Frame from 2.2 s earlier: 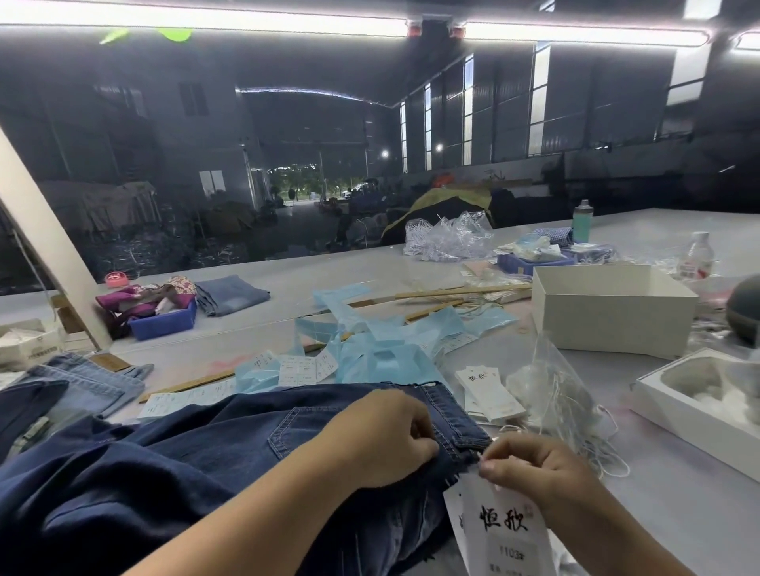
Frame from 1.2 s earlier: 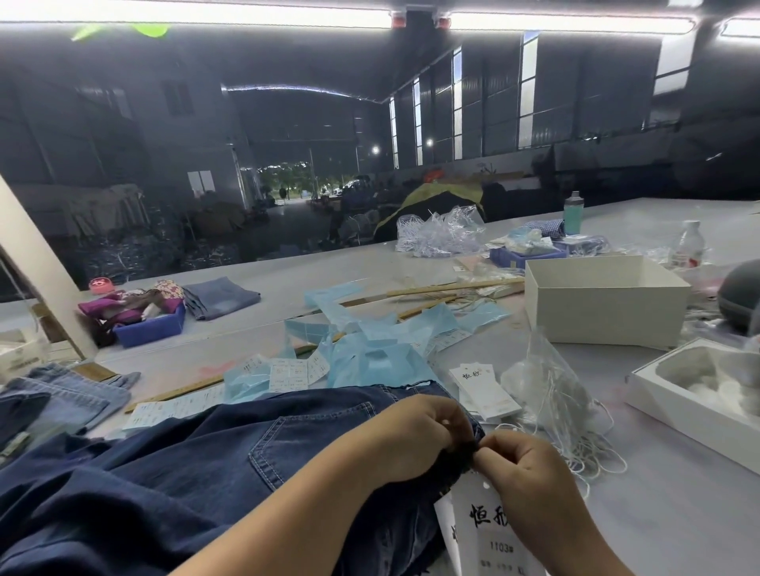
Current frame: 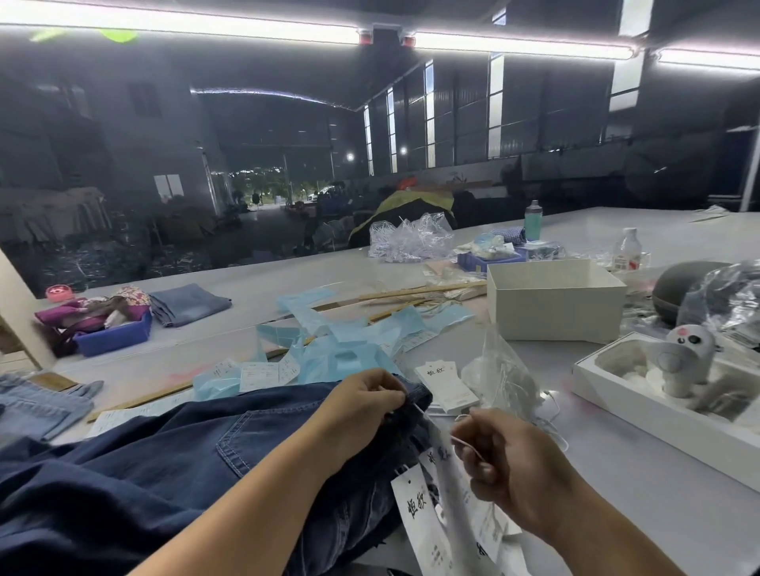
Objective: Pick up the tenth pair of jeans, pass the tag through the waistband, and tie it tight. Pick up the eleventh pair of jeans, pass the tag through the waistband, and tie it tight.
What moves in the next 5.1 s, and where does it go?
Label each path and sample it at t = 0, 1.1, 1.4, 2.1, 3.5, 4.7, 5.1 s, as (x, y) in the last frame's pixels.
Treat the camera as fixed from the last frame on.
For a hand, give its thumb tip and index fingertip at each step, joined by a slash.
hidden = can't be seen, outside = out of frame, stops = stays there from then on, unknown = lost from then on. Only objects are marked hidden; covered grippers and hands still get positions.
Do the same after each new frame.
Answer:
blue jeans: (196, 481) (185, 499) stops
white hang tag: (454, 505) (443, 499) (458, 505) (452, 497) (431, 506) hidden hidden
white tag string: (457, 441) (446, 436) (471, 432) (453, 423) (435, 429) hidden hidden
left hand: (402, 398)/(408, 401) (429, 387)/(439, 401) (458, 421)/(473, 429) (441, 413)/(444, 418) (439, 431)/(437, 405) unknown
right hand: (458, 423)/(453, 445) (466, 451)/(479, 434) (468, 442)/(472, 432) (466, 435)/(457, 433) (430, 449)/(433, 439) unknown

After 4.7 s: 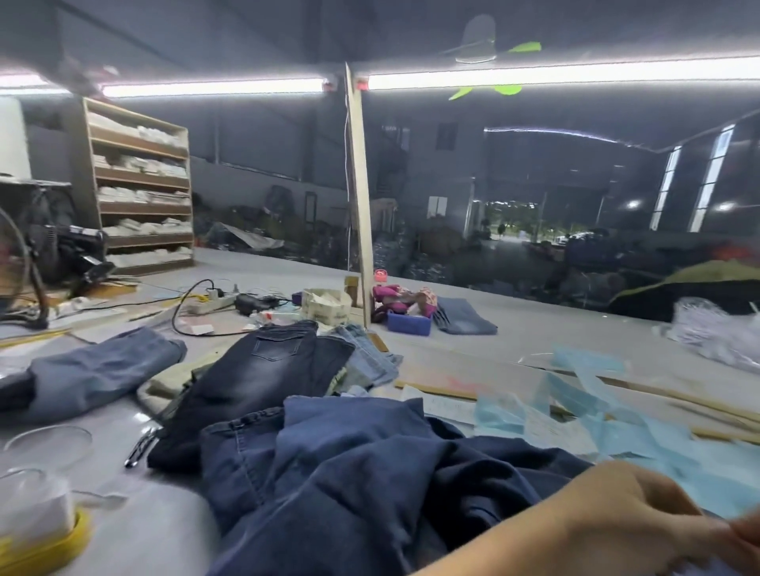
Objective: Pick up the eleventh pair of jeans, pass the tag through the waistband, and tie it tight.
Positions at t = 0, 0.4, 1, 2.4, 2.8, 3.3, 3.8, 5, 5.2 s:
dark navy jeans: (255, 380) (255, 380) (262, 364) (712, 573) (580, 514) (643, 550) (582, 526) (528, 492) (518, 495)

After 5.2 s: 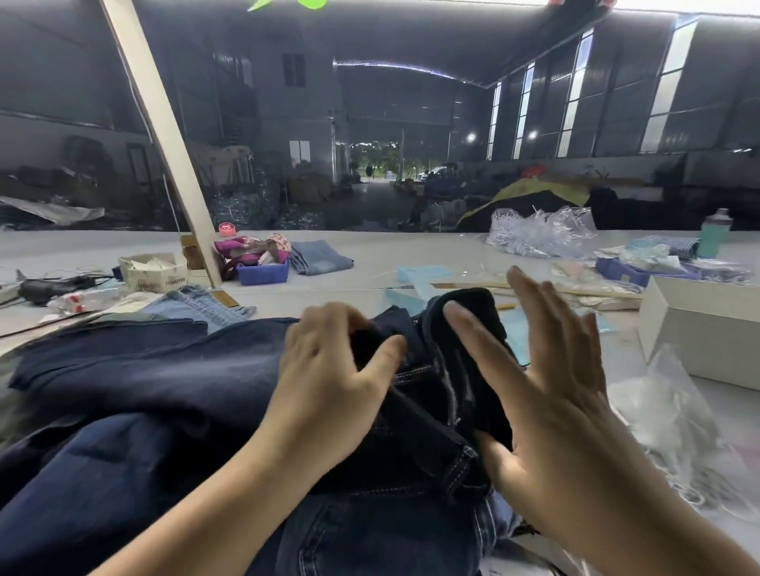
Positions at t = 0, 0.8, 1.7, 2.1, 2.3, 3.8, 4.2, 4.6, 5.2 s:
dark navy jeans: (243, 380) (252, 381) (239, 373) (210, 380) (213, 382) (405, 452) stops
left hand: (403, 333)/(378, 329) (391, 402)/(389, 312) (407, 311)/(393, 290) (380, 336)/(385, 345) (386, 335)/(383, 336) (365, 316)/(363, 317) (380, 359)/(369, 366) (365, 323)/(363, 320) (393, 329)/(390, 322)
right hand: (504, 447)/(452, 307) (487, 393)/(453, 354) (458, 356)/(439, 363) (441, 349)/(435, 348) (439, 353)/(433, 353) (398, 315)/(398, 313) (387, 371)/(395, 365) (392, 341)/(390, 328) (393, 336)/(386, 331)

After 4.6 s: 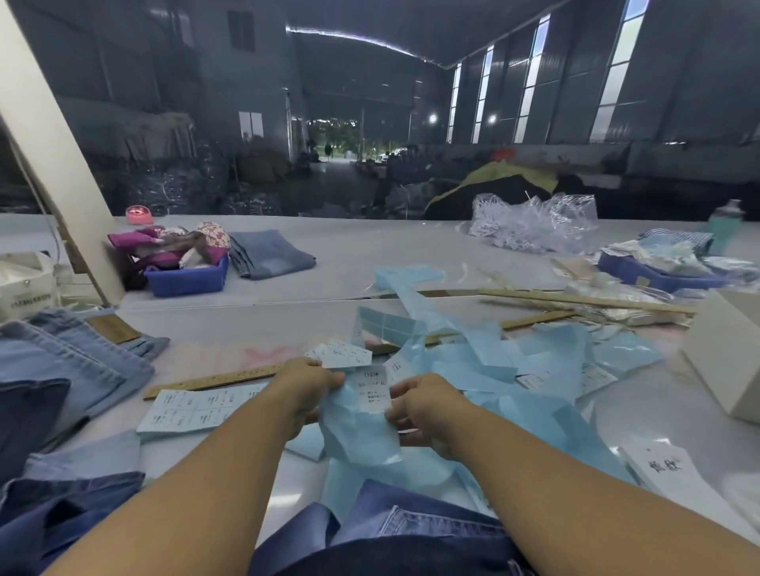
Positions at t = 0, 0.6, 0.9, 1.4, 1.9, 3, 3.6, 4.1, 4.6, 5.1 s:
white hang tag: (677, 477) (677, 477) (677, 477) (677, 477) (677, 477) (677, 477) (677, 477) (677, 477) (678, 499) (682, 505)
blue label backing sheet: (359, 410) (369, 437) (374, 442) (386, 437) (373, 427) (338, 387) stops
small white size sticker: (372, 390) (387, 384) (395, 381) (388, 383) (380, 385) outside outside outside (695, 509) (699, 514)
left hand: (341, 383)/(338, 375) (392, 401)/(385, 384) (392, 406)/(380, 402) (372, 396)/(381, 390) (360, 371)/(368, 382) outside outside (709, 500)/(707, 511) (690, 504)/(661, 491) (686, 499)/(664, 477)
right hand: (389, 422)/(387, 400) (391, 411)/(378, 403) (397, 426)/(381, 419) (400, 417)/(391, 413) (408, 432)/(395, 427) outside outside outside outside outside

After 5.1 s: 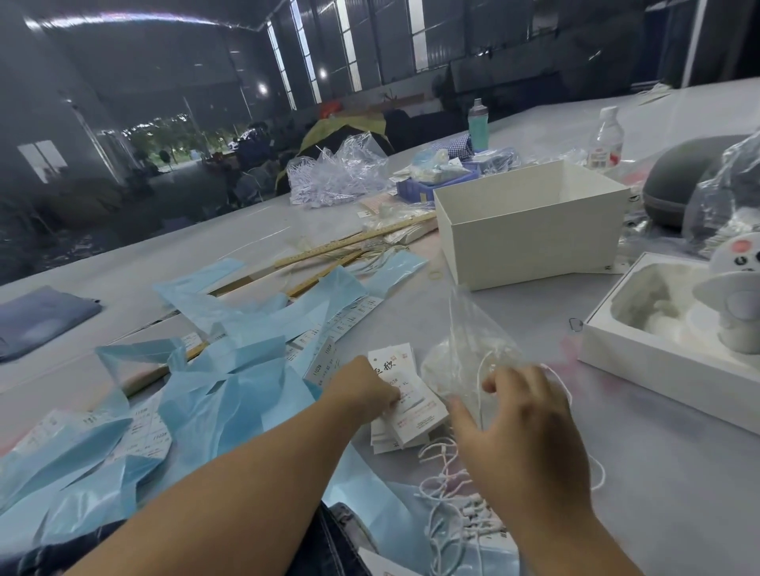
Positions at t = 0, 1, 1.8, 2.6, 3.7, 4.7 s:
white hang tag: (406, 392) (402, 396) (375, 339) (167, 483) hidden hidden
small white size sticker: (408, 395) hidden (371, 337) (136, 488) hidden hidden
white tag string: hidden (434, 400) (408, 374) (371, 573) hidden hidden
left hand: (399, 388)/(380, 379) (430, 422)/(377, 408) (339, 295)/(341, 308) outside unknown
right hand: (457, 407)/(487, 400) (439, 404)/(436, 410) (414, 376)/(398, 389) (205, 387)/(218, 407) unknown

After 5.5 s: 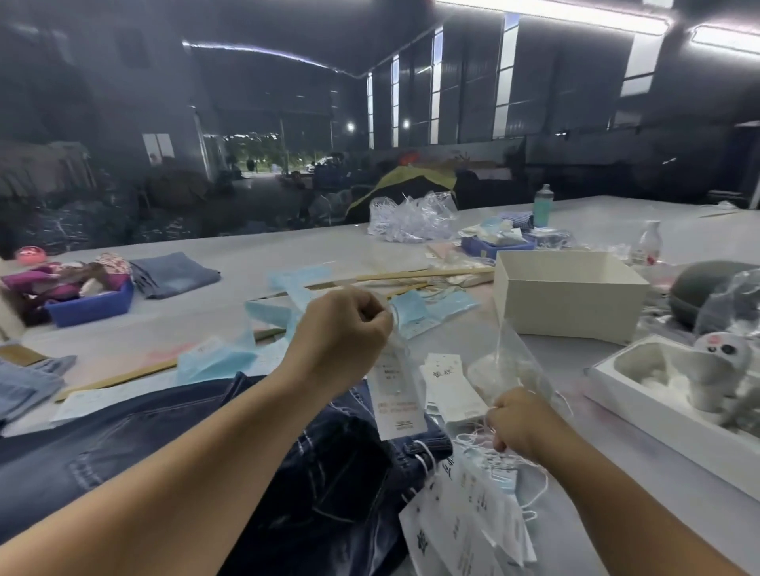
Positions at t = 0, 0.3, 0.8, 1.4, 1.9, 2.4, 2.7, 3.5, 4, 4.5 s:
white hang tag: (394, 382) (426, 400) (394, 388) (165, 560) (165, 567) (162, 566) outside outside outside outside
small white size sticker: (393, 378) (425, 396) (396, 385) (166, 550) (155, 541) (158, 556) (181, 575) outside outside outside
white tag string: (406, 362) (444, 352) (377, 382) (214, 454) (216, 475) (219, 497) (232, 531) hidden hidden outside
left hand: (385, 306)/(386, 336) (433, 331)/(426, 354) (411, 313)/(406, 337) (181, 442)/(188, 456) (140, 392)/(187, 440) (160, 431)/(181, 462) (171, 447)/(189, 485) (150, 445)/(138, 427) (119, 455)/(144, 420) (119, 444)/(124, 428)
right hand: (496, 417)/(492, 432) (514, 433)/(503, 423) (434, 283)/(405, 345) (189, 379)/(161, 433) (109, 410)/(116, 461) (168, 393)/(146, 467) (164, 412)/(134, 465) (174, 434)/(192, 485) (184, 457)/(209, 519) (146, 471)/(182, 524)

